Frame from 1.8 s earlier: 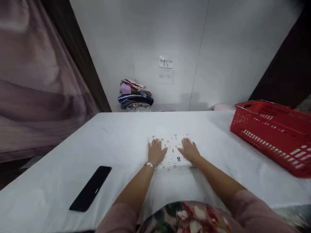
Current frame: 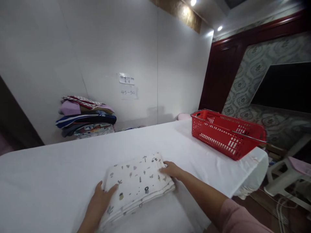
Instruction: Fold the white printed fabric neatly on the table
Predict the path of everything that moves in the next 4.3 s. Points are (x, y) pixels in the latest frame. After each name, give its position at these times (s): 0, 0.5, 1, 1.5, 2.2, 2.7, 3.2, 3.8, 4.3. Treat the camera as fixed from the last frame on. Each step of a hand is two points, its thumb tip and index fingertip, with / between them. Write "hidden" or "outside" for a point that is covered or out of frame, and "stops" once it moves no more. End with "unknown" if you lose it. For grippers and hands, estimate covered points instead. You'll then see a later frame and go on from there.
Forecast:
folded white printed fabric: (138, 184) (137, 186) (141, 186) (152, 181) (152, 182) (153, 185) (156, 190) (152, 190) (146, 184)
left hand: (116, 181)/(100, 182) (112, 192)/(100, 191) (114, 195)/(104, 193) (128, 205)/(112, 197) (128, 215)/(110, 205) (126, 217)/(111, 210) (105, 205)/(110, 199) (99, 219)/(89, 200) unknown

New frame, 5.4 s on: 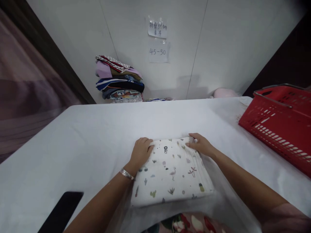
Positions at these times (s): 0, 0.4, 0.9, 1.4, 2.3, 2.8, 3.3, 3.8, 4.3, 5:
left hand: (153, 145)/(154, 143) (154, 146)/(154, 143) (153, 143)/(154, 144) (153, 144)/(153, 143) (151, 143)/(149, 144) (149, 143)/(146, 141) (146, 144)/(144, 139) (160, 160)/(152, 148) (160, 160)/(152, 148) (145, 171)/(135, 164)
right hand: (187, 143)/(188, 134) (189, 140)/(185, 134) (189, 141)/(193, 141) (192, 139)/(193, 142) (189, 138)/(188, 137) (189, 139)/(188, 134) (188, 139)/(188, 135) (176, 155)/(177, 142) (172, 163)/(173, 149) (198, 171)/(200, 154)

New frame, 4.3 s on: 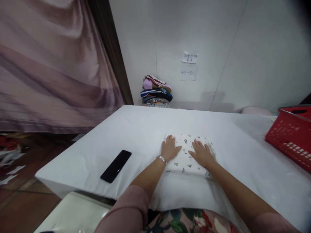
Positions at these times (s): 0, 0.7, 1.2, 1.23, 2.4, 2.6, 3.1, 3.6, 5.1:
folded white printed fabric: (188, 154) (189, 155) (204, 157) (204, 158) (203, 153) (204, 152) (200, 158) stops
left hand: (181, 146)/(175, 138) (170, 149)/(163, 145) (183, 164)/(182, 160) (180, 162)/(179, 159) (174, 148)/(176, 147) (176, 149)/(178, 150) (178, 150)/(178, 149) (177, 150)/(176, 152) (176, 150)/(175, 153)
right hand: (190, 151)/(192, 143) (212, 163)/(216, 152) (216, 147)/(214, 140) (212, 151)/(209, 143) (177, 165)/(175, 151) (179, 161)/(177, 149) (205, 131)/(204, 130) (202, 129)/(202, 130) (194, 135)/(195, 130)

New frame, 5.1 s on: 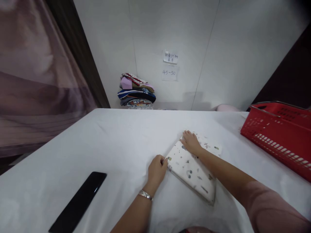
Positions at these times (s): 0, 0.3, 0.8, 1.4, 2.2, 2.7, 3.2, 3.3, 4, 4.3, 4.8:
folded white printed fabric: (195, 162) (194, 163) (194, 161) (195, 162) (196, 159) (204, 160) stops
left hand: (166, 159)/(165, 163) (166, 159)/(165, 163) (166, 158)/(164, 163) (166, 159)/(165, 163) (171, 153)/(170, 155) (185, 170)/(181, 170) (186, 172)/(182, 172) (186, 172)/(183, 173) stops
right hand: (183, 138)/(183, 132) (181, 140)/(181, 133) (195, 142)/(196, 136) (179, 138)/(180, 132) unknown

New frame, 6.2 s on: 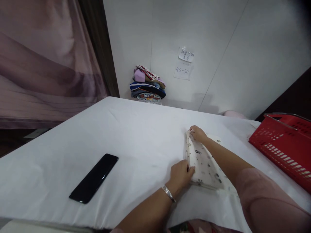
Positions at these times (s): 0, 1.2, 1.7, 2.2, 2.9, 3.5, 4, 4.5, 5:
left hand: (192, 168)/(189, 170) (193, 169)/(189, 171) (193, 169)/(189, 173) (194, 169)/(189, 172) (194, 168)/(189, 172) (200, 148)/(201, 145) (198, 151)/(195, 142) (198, 150)/(196, 143) (195, 142)/(186, 140)
right hand: (192, 133)/(189, 131) (192, 131)/(189, 130) (189, 132)/(186, 129) (188, 137)/(187, 132) (188, 139)/(187, 135) (193, 142)/(191, 136) (203, 139)/(203, 134) (219, 149)/(220, 142) (226, 158)/(229, 154)

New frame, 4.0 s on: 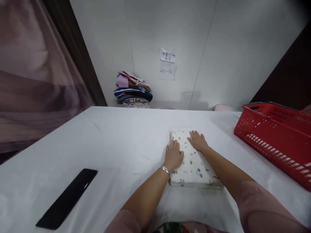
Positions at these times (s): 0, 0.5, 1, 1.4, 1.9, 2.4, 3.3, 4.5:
folded white printed fabric: (192, 156) (193, 157) (194, 157) (194, 158) (192, 157) (168, 150) (172, 156) (175, 154)
left hand: (182, 152)/(180, 143) (182, 151)/(180, 144) (179, 143)/(172, 142) (181, 144)/(172, 141) (176, 144)/(166, 138) (149, 144)/(139, 144) (158, 161)/(149, 154) (149, 140)/(146, 136)
right hand: (189, 138)/(189, 133) (203, 146)/(205, 140) (209, 155)/(214, 150) (208, 156)/(212, 149) (204, 155)/(209, 146) (181, 145)/(185, 137) (192, 156)/(191, 149) (167, 183)/(162, 168)

